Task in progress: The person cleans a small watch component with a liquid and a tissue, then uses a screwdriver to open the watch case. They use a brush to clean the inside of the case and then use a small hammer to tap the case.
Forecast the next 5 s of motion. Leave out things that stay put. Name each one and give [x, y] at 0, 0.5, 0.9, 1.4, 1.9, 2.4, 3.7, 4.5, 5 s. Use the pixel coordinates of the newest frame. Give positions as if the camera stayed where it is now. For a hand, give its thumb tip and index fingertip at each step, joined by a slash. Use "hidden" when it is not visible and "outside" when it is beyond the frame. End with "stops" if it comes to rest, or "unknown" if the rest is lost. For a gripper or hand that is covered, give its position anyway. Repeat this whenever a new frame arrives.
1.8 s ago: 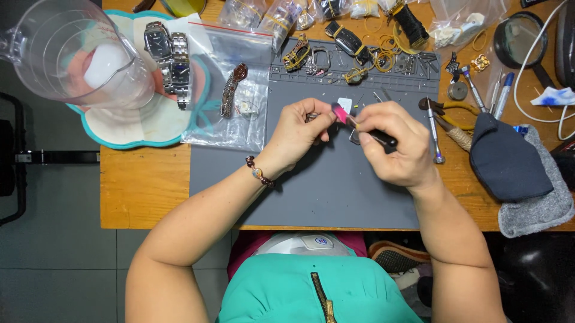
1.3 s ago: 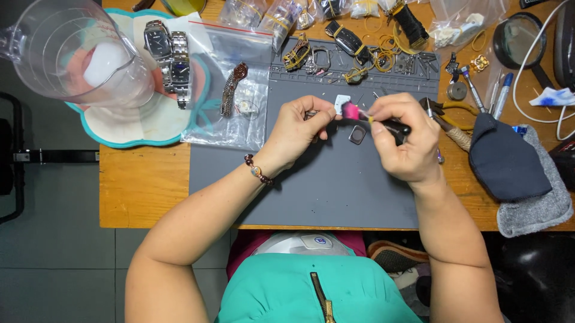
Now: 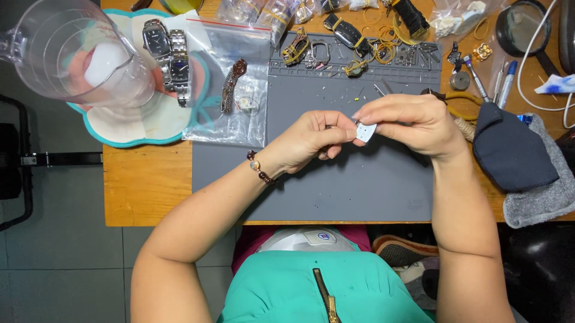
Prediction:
pink-tipped brush with black handle: [464, 132] [459, 136] [455, 140] [455, 140] [455, 139] [527, 107] [396, 103] [452, 143] [452, 143]
small watch movement with white dial: [365, 131] [362, 108] [351, 109] [376, 133] [372, 132] stops
rectangular silver watch case: [325, 109] [339, 112] [347, 104] [334, 92] [336, 93] [337, 92] [347, 91] [332, 79] [337, 86]
left hand: [356, 134]/[359, 135] [332, 105]/[350, 100] [338, 110]/[354, 98] [329, 98]/[340, 83] [328, 103]/[341, 79] [329, 103]/[342, 82] [339, 100]/[349, 82] [326, 87]/[335, 75] [332, 93]/[343, 80]
right hand: [370, 129]/[364, 122] [372, 109]/[373, 97] [361, 106]/[357, 101] [380, 126]/[377, 124] [446, 151]/[458, 144] [510, 106]/[523, 97] [379, 106]/[380, 106] [471, 132]/[482, 121] [371, 137]/[374, 124]

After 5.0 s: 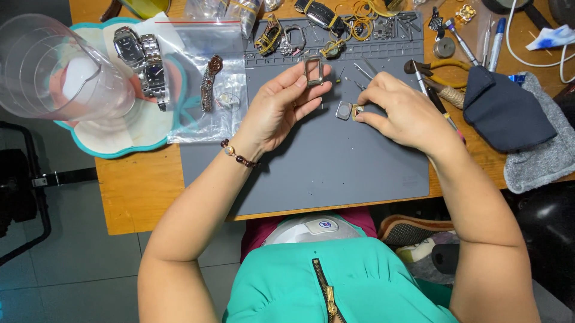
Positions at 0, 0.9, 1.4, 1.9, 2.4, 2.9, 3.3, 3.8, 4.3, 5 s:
small watch movement with white dial: [358, 112] [320, 86] [321, 86] [327, 88] [306, 81] [312, 80] [323, 88] hidden hidden hidden
rectangular silver watch case: [314, 70] [321, 84] [323, 84] [328, 86] [306, 80] [312, 80] [324, 87] stops
metal watch case back: [344, 110] [344, 110] [344, 110] [344, 110] [344, 110] [339, 114] [334, 86] [329, 88] [328, 88] hidden
left hand: [308, 78]/[320, 64] [314, 91]/[325, 73] [315, 92]/[325, 73] [319, 97]/[333, 76] [305, 81]/[315, 74] [310, 79]/[315, 67] [314, 87]/[327, 78] [314, 93]/[326, 78] [326, 97]/[328, 77] [321, 98]/[319, 82]
right hand: [357, 118]/[360, 105] [324, 86]/[321, 79] [328, 78]/[319, 75] [329, 78]/[331, 78] [347, 97]/[355, 93] [343, 113]/[343, 106] [338, 82]/[339, 70] [333, 84]/[334, 75] [325, 82]/[327, 76] [327, 83]/[323, 85]

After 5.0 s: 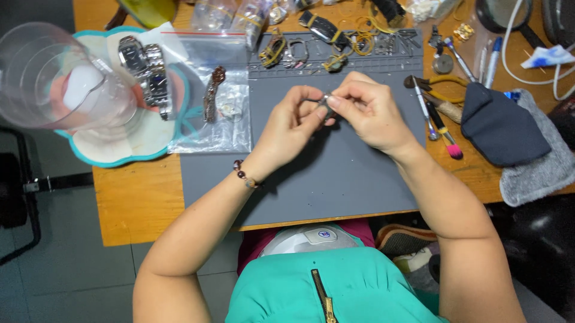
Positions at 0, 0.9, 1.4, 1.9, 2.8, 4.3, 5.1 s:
rectangular silver watch case: [327, 102] [328, 132] [318, 132] [313, 137] [308, 140] [314, 141] [316, 140]
metal watch case back: hidden [330, 132] [318, 133] [312, 137] [306, 140] [313, 141] [315, 139]
small twine-wrapped hammer tool: [454, 113] [466, 107] [475, 95] [371, 132] [331, 139] [337, 128] [358, 123]
dark navy cloth: [501, 127] [501, 127] [498, 100] [463, 128] stops
left hand: [324, 112]/[321, 96] [321, 133]/[319, 129] [310, 132]/[320, 131] [305, 135]/[313, 133] [306, 138]/[314, 134] [307, 142]/[307, 142] [311, 152]/[312, 131]
right hand: [330, 97]/[326, 99] [468, 117]/[462, 110] [475, 108]/[488, 99] [359, 140]/[369, 125] [325, 142]/[335, 133] [332, 134]/[341, 120] [353, 127]/[363, 115]

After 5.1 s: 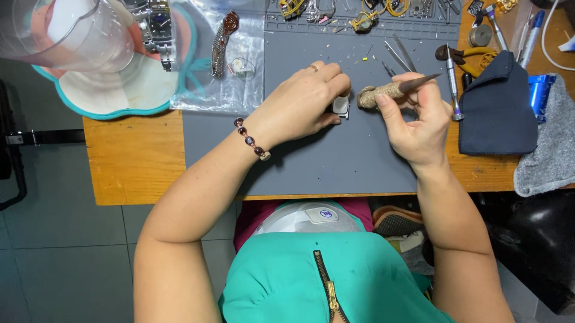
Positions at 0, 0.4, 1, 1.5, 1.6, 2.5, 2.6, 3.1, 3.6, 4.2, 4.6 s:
rectangular silver watch case: [341, 106] [349, 103] [350, 102] [350, 101] [350, 101] [348, 101] [349, 101] [349, 92] [349, 93] [356, 98] [348, 92]
metal watch case back: [341, 105] [343, 104] [346, 102] [349, 100] [349, 100] [347, 100] [348, 100] [348, 91] stops
small twine-wrapped hammer tool: [397, 89] [396, 81] [382, 85] [400, 72] [412, 67] [405, 71] [406, 71] [403, 75] [389, 79] [409, 61] [417, 62]
left hand: [333, 120]/[337, 96] [337, 109]/[335, 109] [337, 108]/[337, 108] [336, 102]/[338, 106] [330, 103]/[343, 105] [324, 99]/[343, 101] [333, 101]/[341, 103] [338, 109]/[336, 106] [337, 105]/[335, 107] [349, 95]/[347, 95] [348, 116]/[340, 97]
right hand: [387, 94]/[400, 82] [383, 85]/[400, 73] [370, 90]/[384, 81] [382, 80]/[396, 67] [393, 72]/[409, 61] [387, 80]/[400, 65] [388, 78]/[402, 66] [387, 80]/[401, 66] [376, 84]/[389, 70] [391, 68]/[407, 53] [398, 68]/[413, 55]

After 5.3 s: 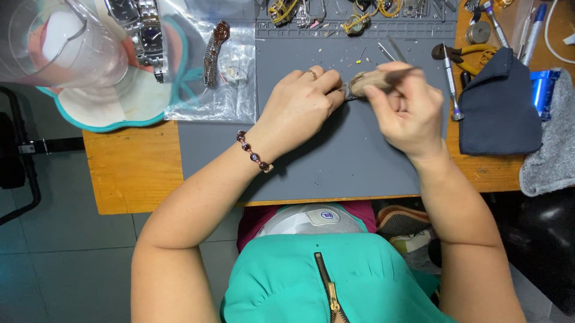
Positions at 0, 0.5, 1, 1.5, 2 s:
small twine-wrapped hammer tool: [384, 80] [399, 66] [404, 60] [378, 65] [499, 63]
left hand: [336, 98]/[330, 104] [339, 98]/[337, 99] [336, 125]/[346, 93] [335, 123]/[347, 92] [339, 110]/[345, 100]
right hand: [369, 87]/[382, 69] [379, 74]/[395, 61] [385, 69]/[400, 52] [366, 75]/[376, 59] [488, 65]/[509, 38]

